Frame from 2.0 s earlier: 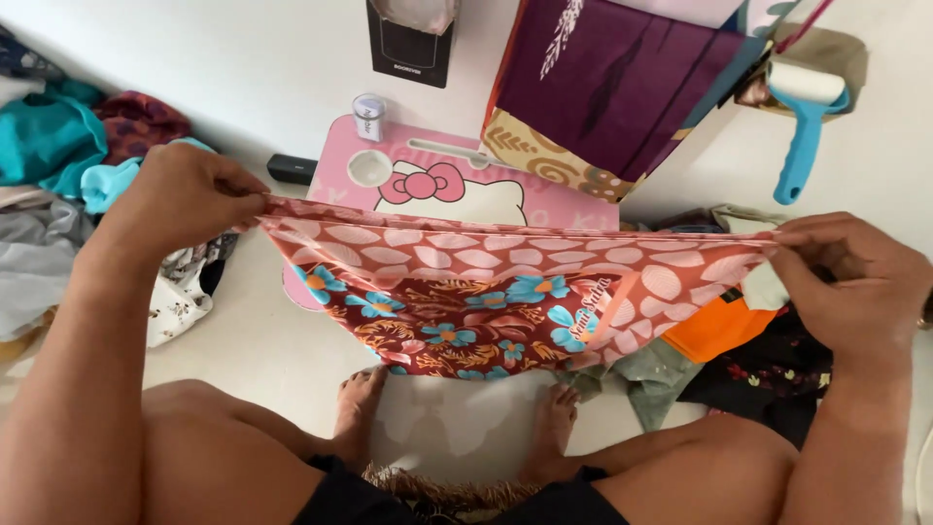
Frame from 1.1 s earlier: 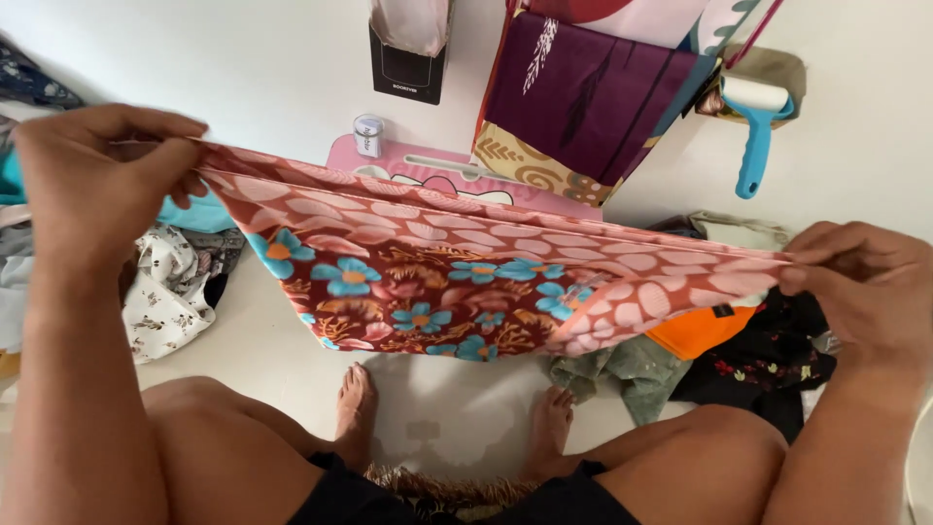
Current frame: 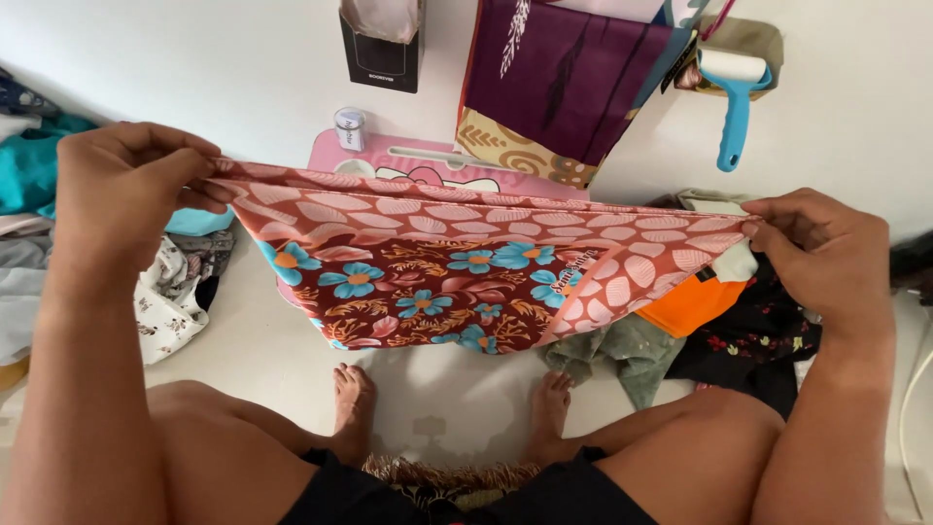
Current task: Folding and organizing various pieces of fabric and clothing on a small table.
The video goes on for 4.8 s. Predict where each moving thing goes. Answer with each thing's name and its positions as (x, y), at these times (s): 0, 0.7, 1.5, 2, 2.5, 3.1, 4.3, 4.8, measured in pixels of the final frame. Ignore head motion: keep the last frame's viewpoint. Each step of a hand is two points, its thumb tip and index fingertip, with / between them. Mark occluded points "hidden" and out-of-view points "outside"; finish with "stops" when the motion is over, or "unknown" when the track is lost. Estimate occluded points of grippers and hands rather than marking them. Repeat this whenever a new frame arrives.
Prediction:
maroon floral cloth with pink leaf border: (466, 261) (477, 268) (448, 425) (458, 312) (487, 294) (452, 271) (447, 268) (460, 213)
left hand: (201, 159)/(209, 154) (215, 190)/(243, 173) (76, 397)/(78, 411) (276, 166)/(271, 149) (277, 251)/(273, 239) (253, 193)/(245, 162) (310, 198)/(309, 181) unknown
right hand: (756, 233)/(752, 212) (781, 232)/(782, 214) (811, 378)/(801, 366) (749, 273)/(759, 262) (738, 315)/(749, 313) (692, 234)/(698, 230) (632, 242)/(638, 234) (743, 90)/(732, 106)

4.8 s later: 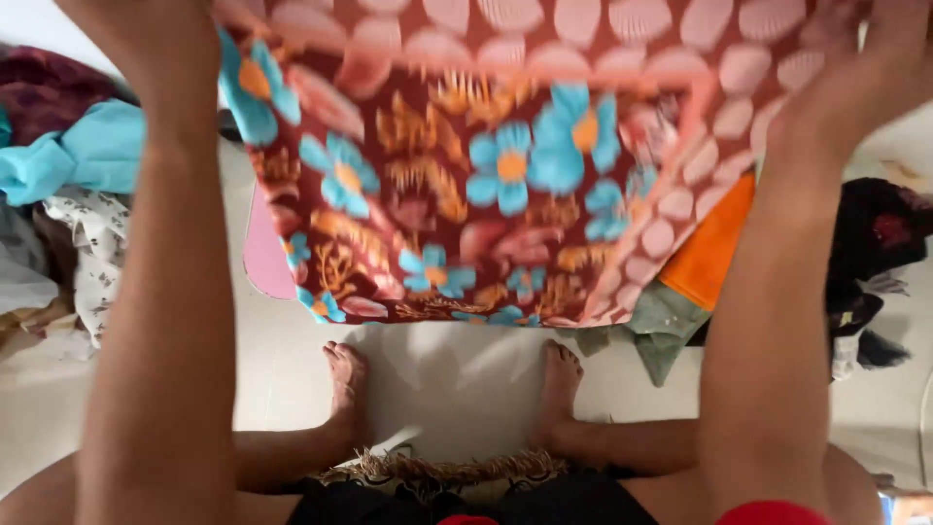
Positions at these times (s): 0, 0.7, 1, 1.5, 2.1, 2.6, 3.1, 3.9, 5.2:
maroon floral cloth with pink leaf border: (474, 153) (471, 129) (448, 199) (443, 228) (423, 227) (455, 199) (448, 210) (451, 217) (440, 214)
right hand: outside/(880, 5) outside/(923, 297) (761, 313)/(768, 310) (706, 288)/(719, 291) (770, 314)/(781, 303) (636, 151)/(645, 139) (610, 152)/(618, 143) (620, 155)/(623, 154) (664, 192)/(665, 177)

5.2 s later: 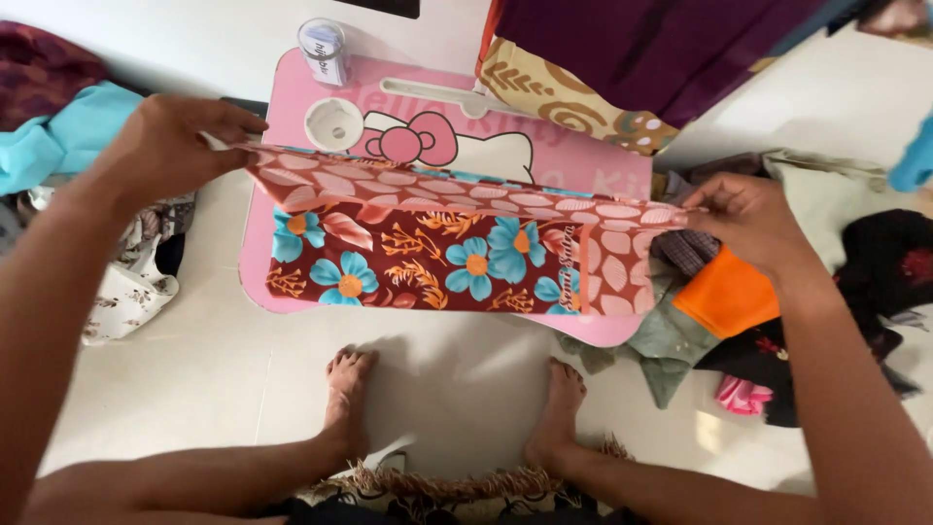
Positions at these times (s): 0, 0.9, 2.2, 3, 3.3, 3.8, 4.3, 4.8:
maroon floral cloth with pink leaf border: (455, 241) (479, 123) (465, 203) (466, 199) (470, 202) (461, 205) (471, 217) (465, 225)
left hand: (244, 164)/(256, 126) (205, 126)/(200, 119) (290, 255)/(278, 254) (285, 268)/(281, 264) (290, 271)/(281, 269) (399, 250)/(393, 194) (420, 252)/(390, 182) (401, 190)/(352, 135)
right hand: (689, 224)/(691, 209) (770, 212)/(776, 207) (639, 293)/(644, 291) (640, 304)/(636, 297) (633, 314)/(637, 312) (569, 261)/(592, 218) (569, 251)/(612, 211) (572, 210)/(614, 172)

